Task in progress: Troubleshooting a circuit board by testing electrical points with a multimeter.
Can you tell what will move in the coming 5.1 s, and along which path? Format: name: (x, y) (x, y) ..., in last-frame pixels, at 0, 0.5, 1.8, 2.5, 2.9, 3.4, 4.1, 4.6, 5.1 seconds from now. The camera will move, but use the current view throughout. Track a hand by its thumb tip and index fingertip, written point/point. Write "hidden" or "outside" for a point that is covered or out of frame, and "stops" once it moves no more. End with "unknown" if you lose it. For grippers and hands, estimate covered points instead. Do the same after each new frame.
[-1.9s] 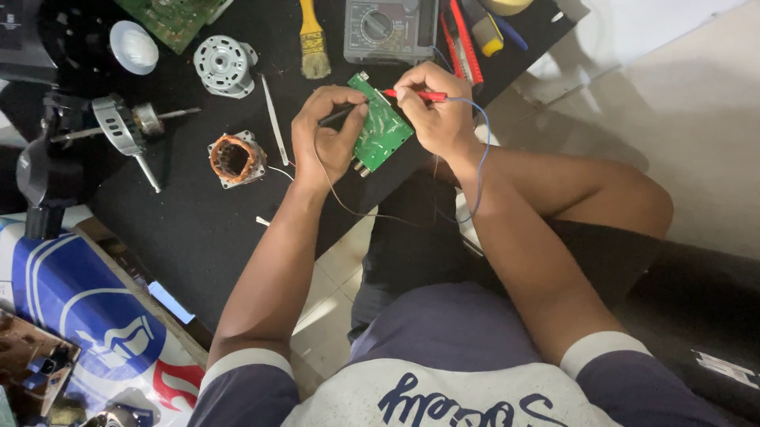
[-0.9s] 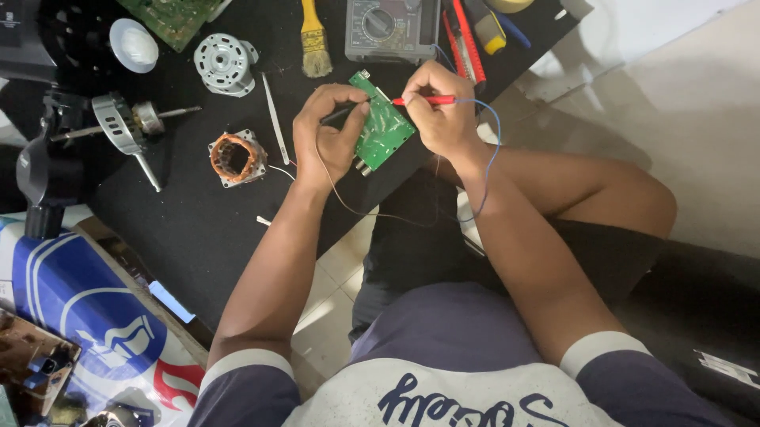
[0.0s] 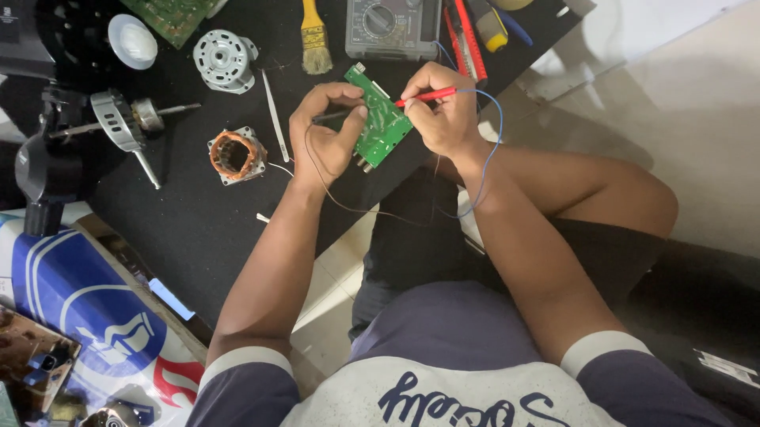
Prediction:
small green circuit board: (379, 120) (379, 120) (379, 120) (379, 120) (379, 120) (372, 136) (373, 149) (379, 149) (382, 154)
red multimeter probe: (427, 96) (427, 98) (427, 97) (426, 99) (418, 97) (409, 98) (401, 100) (407, 97) (411, 94)
black multimeter probe: (334, 115) (335, 118) (335, 120) (332, 121) (326, 127) (312, 124) (306, 119) (321, 119) (337, 128)
left hand: (358, 116)/(356, 96) (360, 120)/(360, 103) (362, 122)/(364, 112) (364, 119)/(363, 110) (358, 117)/(356, 108) (332, 102)/(341, 91) (333, 98)/(329, 93) (345, 97)/(345, 83) (358, 132)/(372, 98)
right hand: (412, 102)/(409, 105) (410, 104)/(408, 107) (410, 101)/(408, 106) (408, 102)/(402, 102) (400, 100)/(395, 93) (396, 102)/(393, 91) (380, 116)/(379, 96) (385, 109)/(383, 91) (393, 104)/(390, 87)

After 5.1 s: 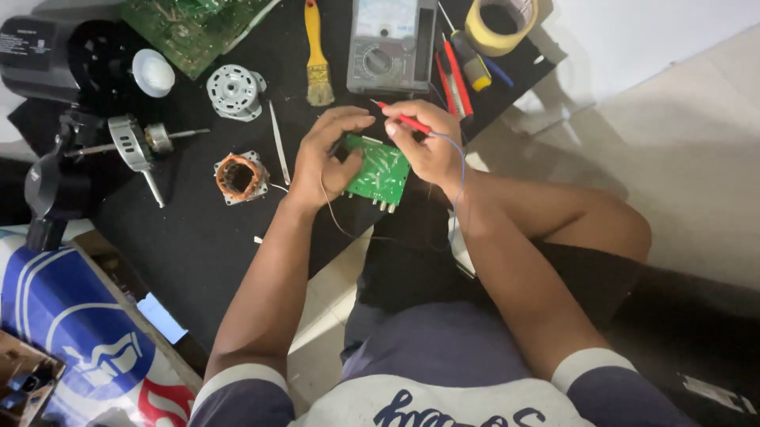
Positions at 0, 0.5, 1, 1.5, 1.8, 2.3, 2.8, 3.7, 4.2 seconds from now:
small green circuit board: (378, 171) (384, 136) (388, 132) (396, 131) stops
red multimeter probe: (405, 119) (418, 105) (448, 107) (433, 112) (436, 114) (435, 118) (429, 118) stops
black multimeter probe: (337, 146) (331, 137) (328, 138) (324, 127) (321, 120) (344, 122) (348, 121) stops
left hand: (357, 150)/(370, 120) (352, 127)/(347, 111) (341, 125)/(333, 116) (335, 116)/(333, 126) (349, 116)/(346, 111) (369, 123)/(364, 113) (371, 122)/(366, 111) (373, 124)/(370, 114) (374, 125)/(371, 116)
right hand: (389, 127)/(386, 111) (409, 108)/(403, 95) (416, 104)/(411, 103) (424, 114)/(415, 118) (425, 118)/(413, 119) (428, 121)/(417, 121) (413, 121)/(409, 119) stops

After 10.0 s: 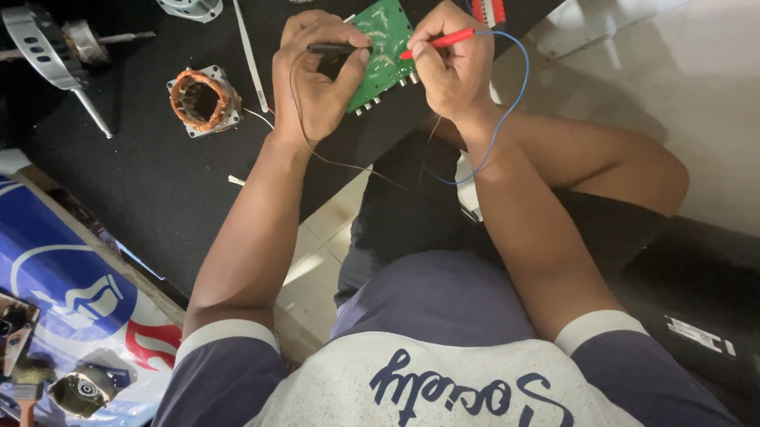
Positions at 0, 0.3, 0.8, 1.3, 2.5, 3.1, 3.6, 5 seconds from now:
red multimeter probe: (439, 43) (439, 43) (433, 51) (434, 49) (416, 60) (421, 15) outside (424, 12)
black multimeter probe: (335, 47) (334, 47) (334, 49) (332, 50) (313, 74) (324, 57) (329, 46) (325, 22)
left hand: (362, 59)/(363, 46) (361, 59)/(363, 46) (362, 60)/(362, 46) (360, 59)/(361, 46) (337, 80)/(337, 70) (345, 62)/(347, 48) (347, 53)/(347, 46) (347, 36)/(347, 22)
right hand: (419, 47)/(417, 52) (419, 48)/(417, 52) (403, 50)/(411, 59) (412, 52)/(413, 59) (389, 65)/(393, 61) (419, 29)/(407, 29) (420, 10)/(413, 11) (414, 21)/(403, 25)

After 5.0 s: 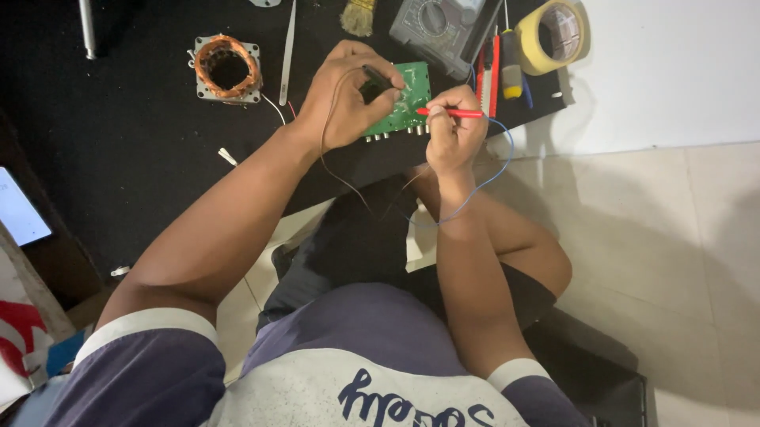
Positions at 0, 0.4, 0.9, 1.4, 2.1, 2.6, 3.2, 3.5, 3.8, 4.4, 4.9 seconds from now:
black multimeter probe: (378, 78) (375, 78) (376, 79) (375, 78) (378, 85) (352, 52) (353, 51) (350, 52) (344, 56) (332, 65) (340, 63)
left hand: (389, 97)/(395, 88) (388, 99)/(393, 87) (388, 99)/(394, 89) (387, 98)/(394, 88) (390, 98)/(396, 86) (375, 65)/(376, 55) (371, 71)/(371, 63) (366, 72)/(367, 63) (366, 90)/(367, 80) (349, 83)/(351, 72) (356, 91)/(354, 70)
right hand: (439, 114)/(433, 113) (441, 114)/(435, 110) (441, 113)/(436, 111) (436, 111)/(432, 112) (434, 110)/(431, 112) (436, 111)/(432, 111) (436, 109)/(431, 109) (434, 109)/(432, 108) (431, 117)/(432, 118) (433, 116)/(423, 108) (427, 104)/(418, 102)

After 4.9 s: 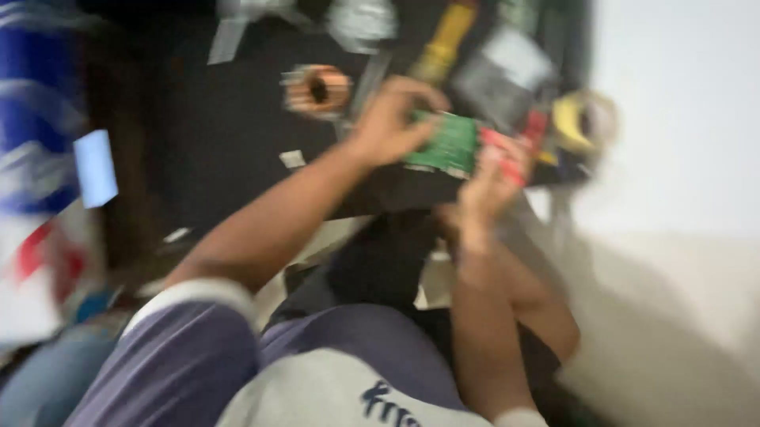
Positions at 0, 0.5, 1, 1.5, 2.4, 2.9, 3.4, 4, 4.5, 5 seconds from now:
red multimeter probe: (505, 160) (495, 150) (491, 158) (492, 157) (498, 146) (503, 153) (500, 158) (500, 161) (503, 160) (499, 152)
black multimeter probe: (426, 99) (434, 98) (429, 87) (429, 87) (443, 120) (433, 91) stops
left hand: (432, 125)/(436, 108) (450, 117)/(452, 109) (443, 104)/(445, 102) (445, 106)/(445, 99) (455, 138)/(452, 134) (451, 110)/(453, 102) (442, 100)/(444, 94) (444, 107)/(445, 100) stops
right hand: (492, 150)/(483, 147) (483, 139)/(480, 137) (479, 147)/(475, 151) (482, 145)/(476, 151) (489, 134)/(483, 135) (492, 140)/(485, 141) (487, 154)/(482, 152) (491, 156)/(485, 155) (492, 155)/(486, 154) (488, 144)/(485, 142)

